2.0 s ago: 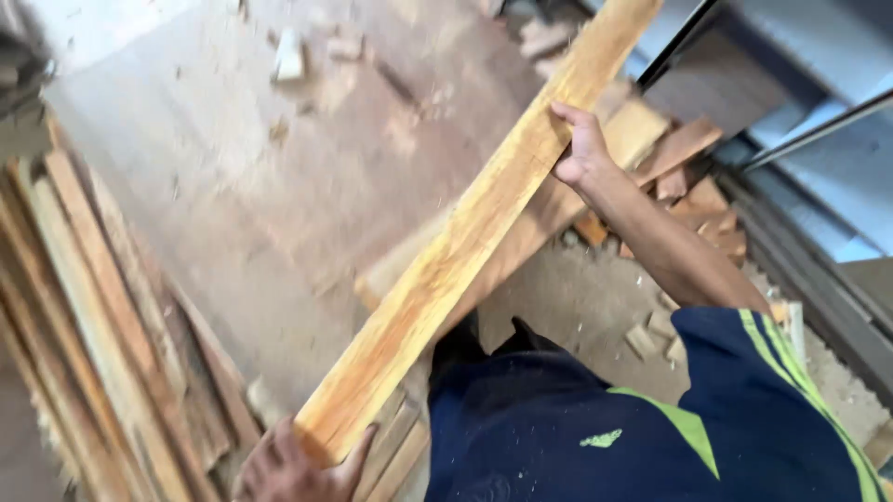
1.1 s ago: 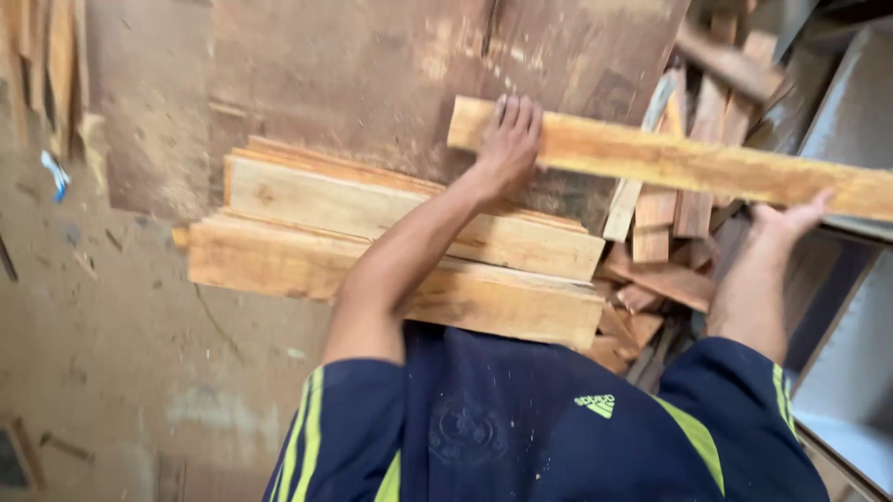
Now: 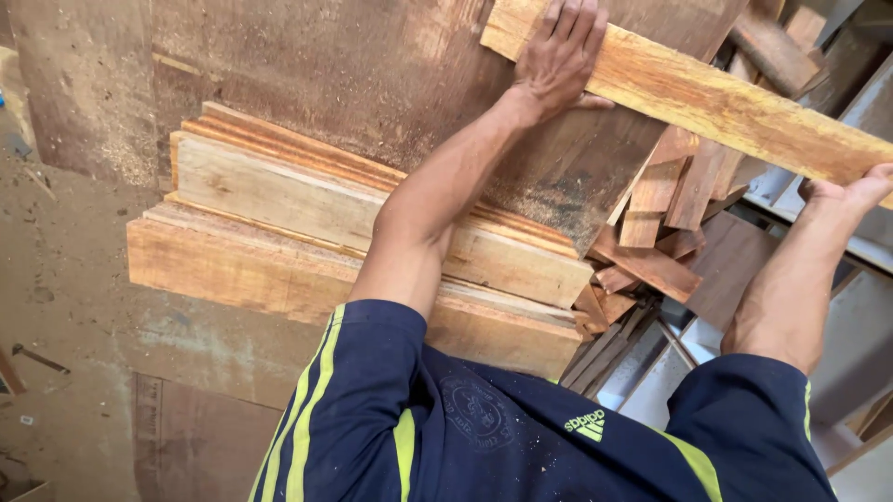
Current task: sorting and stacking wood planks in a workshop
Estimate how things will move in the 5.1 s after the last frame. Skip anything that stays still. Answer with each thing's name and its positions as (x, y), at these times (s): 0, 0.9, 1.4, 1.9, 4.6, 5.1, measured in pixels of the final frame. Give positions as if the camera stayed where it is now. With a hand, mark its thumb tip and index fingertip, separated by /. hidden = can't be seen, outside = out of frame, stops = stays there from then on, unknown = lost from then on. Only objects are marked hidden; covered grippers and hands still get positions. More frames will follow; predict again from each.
long yellow wood plank: (698, 100) (636, 225) (460, 162) (516, 217) (537, 198) (533, 179)
short plank with dark speckles: (342, 289) (342, 289) (318, 289) (317, 86) (213, 63) (221, 69)
left hand: (612, 108)/(598, 2) (406, 212)/(401, 150) (93, 87)/(43, 7) outside (354, 154)/(339, 83) (366, 162)/(345, 98)
right hand: outside/(869, 134) (695, 255)/(690, 251) (421, 408)/(435, 334) (375, 227)/(392, 160) unknown

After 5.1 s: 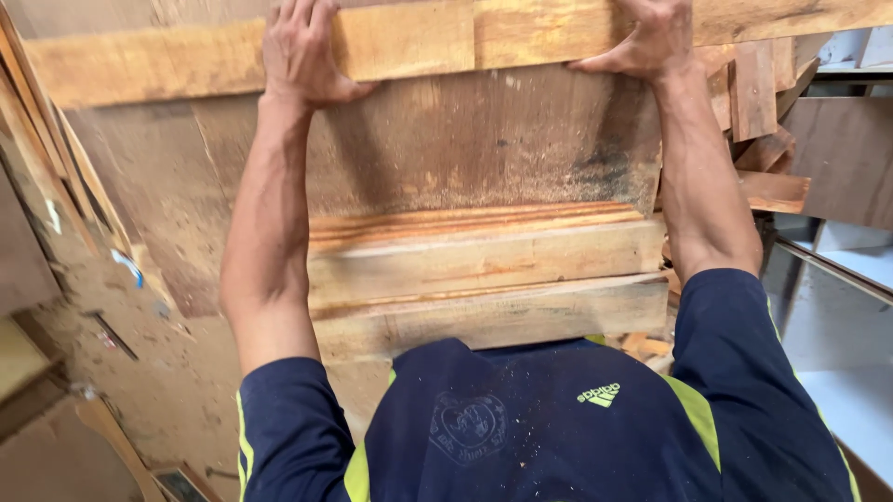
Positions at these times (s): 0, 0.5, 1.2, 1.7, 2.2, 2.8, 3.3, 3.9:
long yellow wood plank: (544, 31) (555, 23) (635, 45) (629, 60) (511, 106) (436, 130) (592, 131) (599, 124)
short plank with dark speckles: (248, 59) (259, 62) (302, 166) (371, 233) (371, 233) (397, 239) (309, 116) (318, 128)
left hand: (375, 74)/(330, 13) (383, 63)/(330, 2) (379, 202)/(334, 126) (403, 188)/(384, 162) (265, 127)/(253, 129) (170, 187)/(168, 211) (157, 109)/(146, 118) (169, 131)/(152, 126)
right hand: (587, 67)/outside (586, 55)/outside (554, 107)/(568, 37) (521, 131)/(507, 62) (479, 249)/(452, 128) (543, 247)/(578, 206) (465, 172)/(482, 87) (485, 161)/(474, 101)

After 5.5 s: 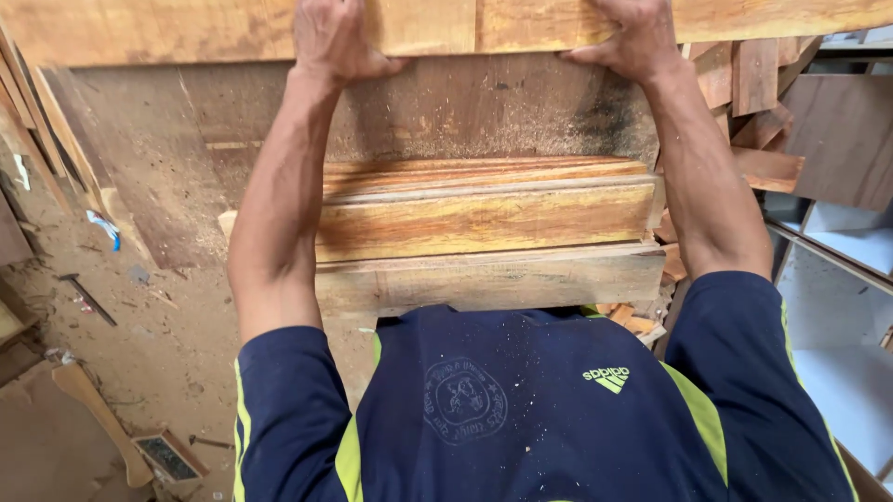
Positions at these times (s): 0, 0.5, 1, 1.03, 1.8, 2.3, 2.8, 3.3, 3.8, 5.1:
long yellow wood plank: (544, 24) (614, 10) outside outside (666, 47) (523, 123) (354, 144) (466, 147) (484, 149) (538, 95)
short plank with dark speckles: hidden hidden (239, 1) outside (363, 241) (379, 259) (331, 257) (322, 147) (324, 157) (321, 137)
short orange plank with a dark knot: hidden hidden (239, 20) (239, 20) (304, 158) (351, 257) stops

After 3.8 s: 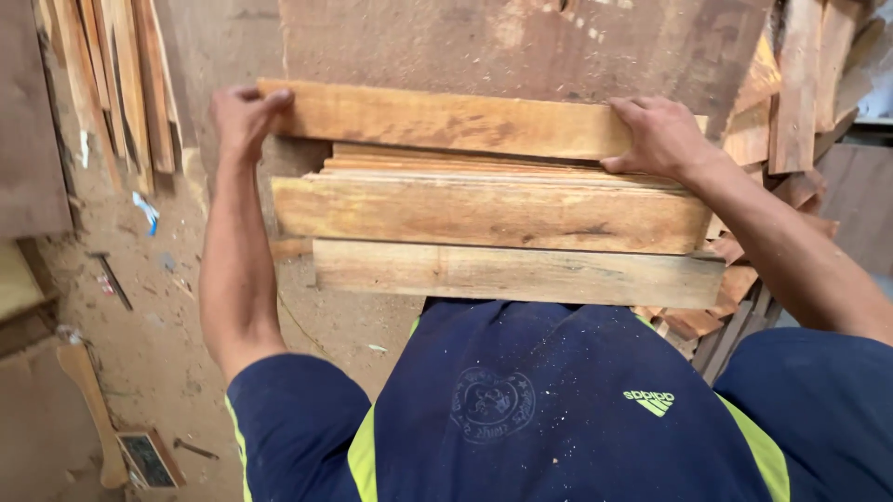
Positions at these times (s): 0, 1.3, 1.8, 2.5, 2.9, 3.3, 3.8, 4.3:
long yellow wood plank: (600, 131) (666, 91) (670, 81) (691, 65) (468, 65) hidden hidden hidden
short plank with dark speckles: (440, 123) (445, 100) (453, 79) (459, 54) (455, 48) (448, 93) (518, 203) (458, 235)
stack of short wood planks: (502, 251) (502, 251) (502, 251) (502, 251) (502, 251) (502, 251) (502, 251) (472, 200)
left hand: (286, 95)/(272, 97) (554, 120)/(540, 66) (546, 106)/(561, 33) (558, 90)/(564, 25) (560, 78)/outside (505, 108)/(542, 44) (677, 205)/(742, 144) (376, 261)/(359, 236)
right hand: (604, 167)/(617, 97) (683, 100)/(692, 78) (691, 100)/(696, 77) (706, 91)/(714, 61) (741, 53)/(740, 46) outside (727, 191)/(715, 123) (618, 231)/(604, 165)

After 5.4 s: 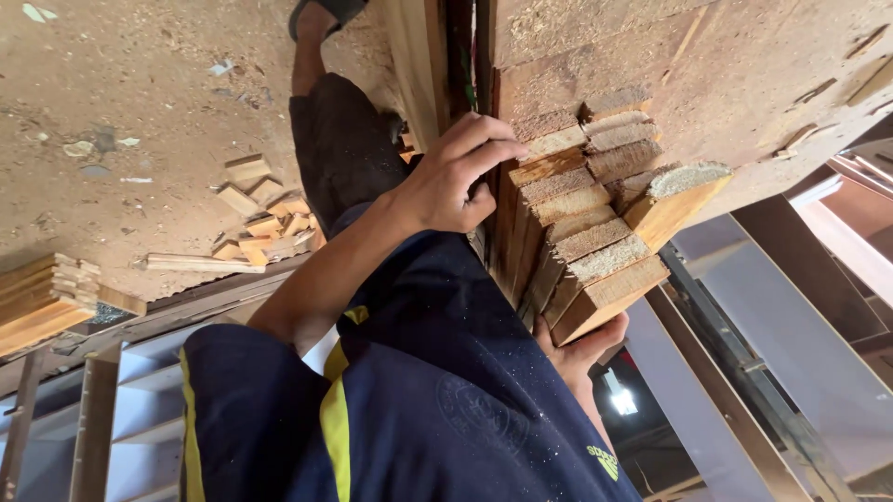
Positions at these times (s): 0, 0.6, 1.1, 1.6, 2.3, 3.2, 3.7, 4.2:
short plank with dark speckles: (610, 296) (612, 290) (628, 292) (639, 274) (667, 291) (687, 304) (676, 306) (777, 311)
stack of short wood planks: (593, 223) (588, 218) (620, 222) (634, 214) (650, 224) (685, 247) (659, 255) (715, 205)
left hand: (481, 183)/(519, 150) (537, 182)/(539, 152) (549, 202)/(564, 214) (608, 253)/(583, 198) (591, 140)/(636, 105) (609, 104)/(648, 109) (680, 179)/(649, 158) (871, 145)/(868, 95)
right hand: (544, 314)/(618, 305) (545, 308)/(617, 297) (558, 314)/(637, 297) (569, 308)/(648, 288) (582, 317)/(671, 303) (591, 319)/(592, 304) (591, 332)/(600, 314) (663, 322)/(810, 326)

